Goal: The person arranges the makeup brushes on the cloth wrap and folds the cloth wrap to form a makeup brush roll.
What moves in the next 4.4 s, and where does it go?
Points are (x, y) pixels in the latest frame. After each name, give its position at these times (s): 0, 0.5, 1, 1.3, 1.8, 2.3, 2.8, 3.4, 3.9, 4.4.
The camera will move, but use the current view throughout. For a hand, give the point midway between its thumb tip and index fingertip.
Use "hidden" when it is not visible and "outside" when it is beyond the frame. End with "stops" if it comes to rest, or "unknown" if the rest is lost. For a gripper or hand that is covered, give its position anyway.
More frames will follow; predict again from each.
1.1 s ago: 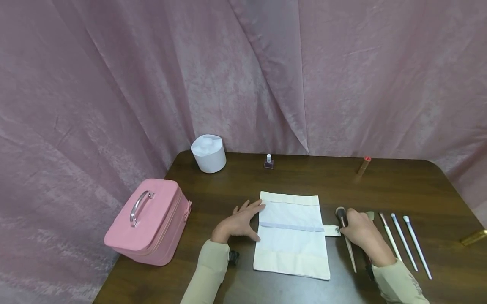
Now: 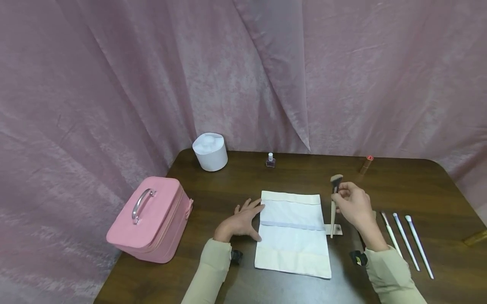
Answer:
large makeup brush with cream handle: (334, 206) (320, 196) (309, 189) (299, 187) (282, 191) (274, 195) (272, 199) (270, 205) (269, 210) (269, 219)
right hand: (333, 191) (319, 180) (309, 176) (299, 176) (283, 178) (275, 181) (271, 187) (270, 192) (269, 196) (268, 206)

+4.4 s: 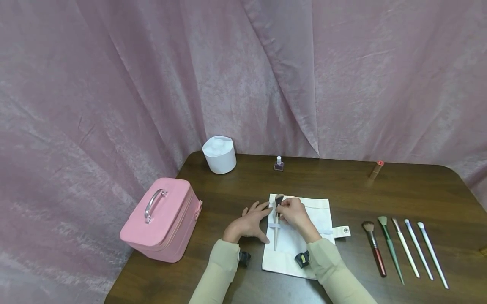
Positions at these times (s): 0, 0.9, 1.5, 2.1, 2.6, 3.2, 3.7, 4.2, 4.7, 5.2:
right hand: (276, 209) (277, 218) (278, 222) (278, 222) (280, 214) (304, 201) (328, 203) (355, 216) (371, 230) (367, 237)

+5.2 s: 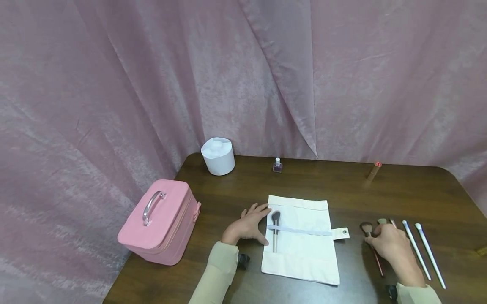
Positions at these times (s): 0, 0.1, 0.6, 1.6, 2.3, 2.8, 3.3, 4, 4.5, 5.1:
makeup brush with dark red handle: (374, 249) (373, 249) (371, 241) (347, 210) (321, 200) (306, 199) (295, 203) (289, 212) (289, 216) (288, 224)
right hand: (366, 238) (366, 239) (364, 230) (344, 200) (319, 190) (304, 192) (294, 195) (288, 203) (286, 206) (287, 213)

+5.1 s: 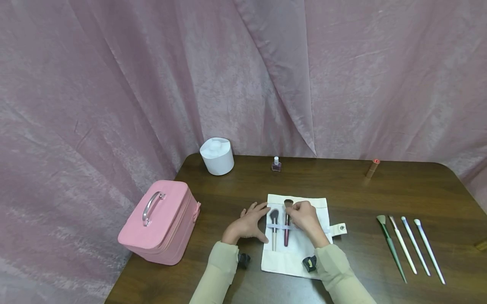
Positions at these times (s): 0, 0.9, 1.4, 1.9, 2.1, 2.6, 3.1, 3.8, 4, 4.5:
makeup brush with dark red handle: (288, 222) (287, 232) stops
right hand: (286, 212) (287, 221) (287, 223) (293, 211) (301, 205) (329, 203) (355, 203) (379, 221) (380, 227) (383, 228)

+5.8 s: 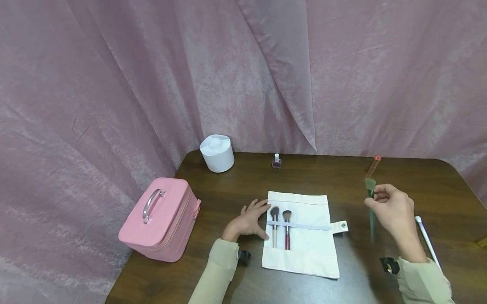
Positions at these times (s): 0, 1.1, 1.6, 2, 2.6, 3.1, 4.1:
green makeup brush: (371, 210) (343, 196) (330, 189) (317, 187) (306, 194) (307, 197) (303, 208)
right hand: (366, 195) (339, 181) (328, 177) (317, 177) (306, 184) (307, 185) (302, 194)

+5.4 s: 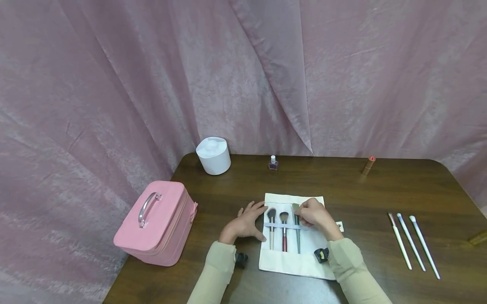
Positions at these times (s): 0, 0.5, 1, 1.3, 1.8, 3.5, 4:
right hand: (295, 214) (297, 218) (297, 222) (298, 223) (308, 202) unknown

